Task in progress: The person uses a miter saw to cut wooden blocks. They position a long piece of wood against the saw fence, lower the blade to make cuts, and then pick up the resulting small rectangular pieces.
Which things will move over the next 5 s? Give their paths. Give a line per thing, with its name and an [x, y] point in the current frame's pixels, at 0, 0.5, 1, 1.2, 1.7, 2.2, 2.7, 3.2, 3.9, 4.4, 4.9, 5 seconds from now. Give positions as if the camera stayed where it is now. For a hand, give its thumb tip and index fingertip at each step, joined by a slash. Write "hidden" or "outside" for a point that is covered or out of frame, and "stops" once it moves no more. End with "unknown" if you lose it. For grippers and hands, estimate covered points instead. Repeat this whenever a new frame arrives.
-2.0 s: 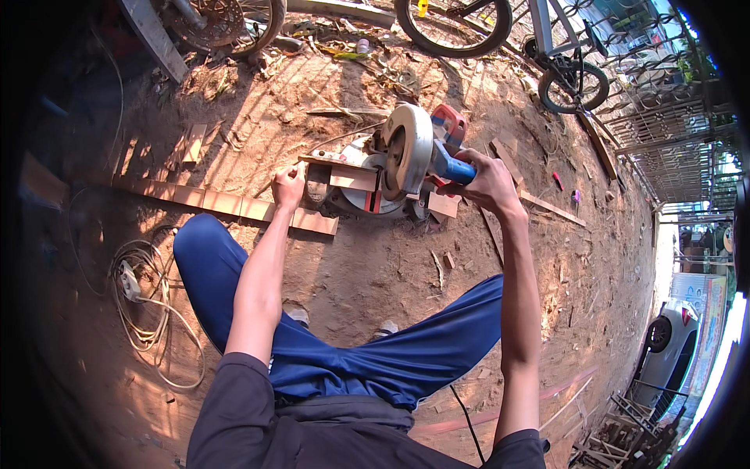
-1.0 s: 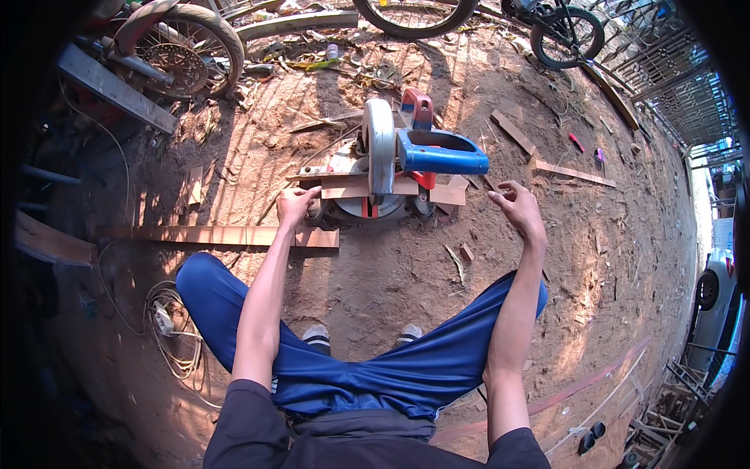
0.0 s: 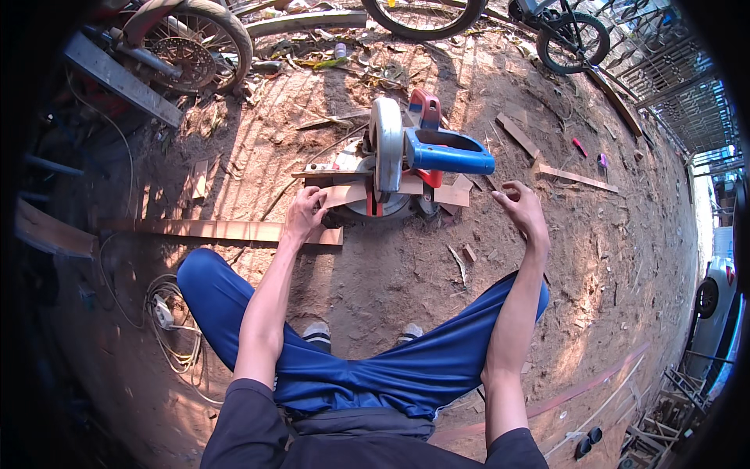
small rectangular wooden block: [343, 195] [357, 232] [369, 215] [408, 229] [406, 252] [409, 262] [393, 259] [393, 258] [362, 258] [378, 265] [385, 265] [377, 263]
small rectangular wooden block: [410, 185] [410, 185] [411, 186] [451, 197] [451, 197] [457, 208] [405, 249] [401, 252] [369, 253] [382, 263] [387, 261] [379, 263]
small rectangular wooden block: [451, 196] [451, 196] [451, 196] [451, 196] [451, 196] [451, 196] [451, 196] [451, 196] [451, 196] [469, 192] [400, 258] [395, 249]
left hand: [331, 214]/[326, 190] [373, 247]/[350, 242] [386, 228]/[358, 224] [409, 251]/[392, 234] [410, 273]/[395, 254] [410, 280]/[397, 268] [395, 273]/[394, 263] [388, 262]/[390, 257] [387, 262]/[378, 266] [387, 263]/[384, 263] [382, 259]/[391, 256] [370, 257]/[384, 254]
right hand: [496, 194]/[507, 188] [487, 185]/[499, 179] [491, 188]/[502, 181] [496, 191]/[506, 185] [459, 198]/[467, 201] [447, 219]/[462, 230] [403, 267]/[418, 269] [405, 269]/[402, 272] [417, 255]/[427, 245] [473, 207]/[479, 188] [403, 256]/[404, 256] [381, 266]/[385, 263]

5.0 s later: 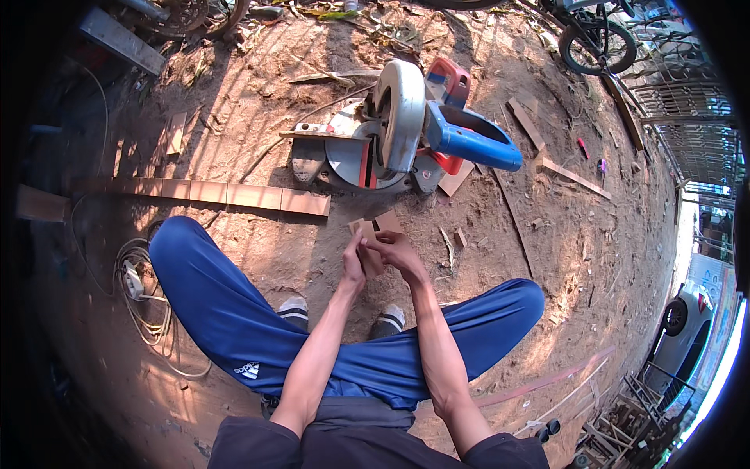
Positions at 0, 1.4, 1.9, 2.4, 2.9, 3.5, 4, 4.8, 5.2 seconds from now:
small rectangular wooden block: [362, 238] [344, 237] [343, 239] [348, 243] [354, 228] [367, 234] [359, 252] [361, 245] [320, 222]
small rectangular wooden block: [368, 244] [354, 238] [352, 242] [356, 243] [362, 232] [373, 234] [367, 250] [370, 245] [321, 225]
small rectangular wooden block: [387, 229] [368, 237] [363, 245] [369, 246] [370, 237] [382, 236] [373, 251] [376, 246] [327, 224]
small rectangular wooden block: [455, 178] [455, 178] [457, 173] [468, 193] [385, 238] [389, 238] [380, 250] [383, 247] [331, 225]
left hand: [355, 231]/[370, 228] [360, 231]/[360, 225] [366, 241]/[355, 234] [369, 237]/[352, 230] [375, 237]/[356, 226] [390, 251]/[362, 229] [379, 256]/[354, 233] [377, 255]/[357, 231] [322, 225]/[311, 216]
right hand: [367, 242]/[371, 237] [372, 244]/[371, 231] [447, 178]/[465, 186] [455, 194]/[465, 201] [385, 259]/[397, 232] [400, 256]/[393, 216] [382, 253]/[368, 229] [416, 246]/[417, 218] [411, 234]/[412, 212]

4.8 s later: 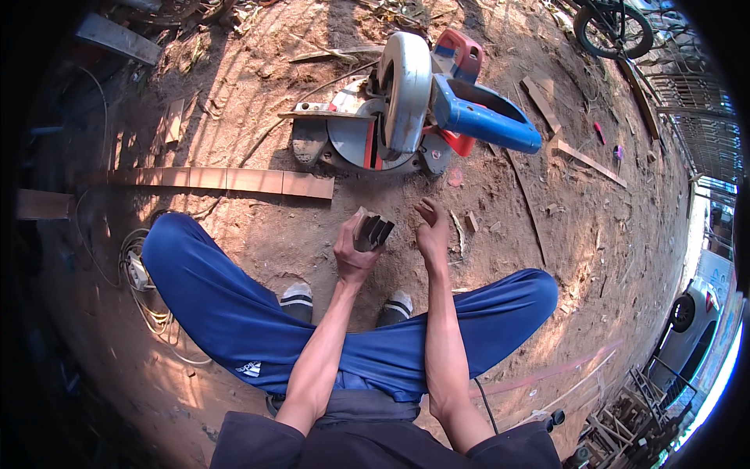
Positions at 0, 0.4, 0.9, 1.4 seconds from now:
small rectangular wooden block: [364, 230] [319, 207] [91, 137] [165, 125]
small rectangular wooden block: [371, 231] [324, 207] [90, 140] [168, 124]
small rectangular wooden block: [379, 232] [328, 207] [90, 142] [170, 123]
small rectangular wooden block: [386, 233] [326, 212] [83, 146] [169, 121]
left hand: [381, 240]/[359, 215] [320, 211]/[309, 200] [70, 148]/[85, 128] [161, 115]/[166, 116]
right hand: [423, 231]/[424, 200] [417, 217]/[419, 194] [391, 233]/[389, 221] [396, 283]/[398, 271]

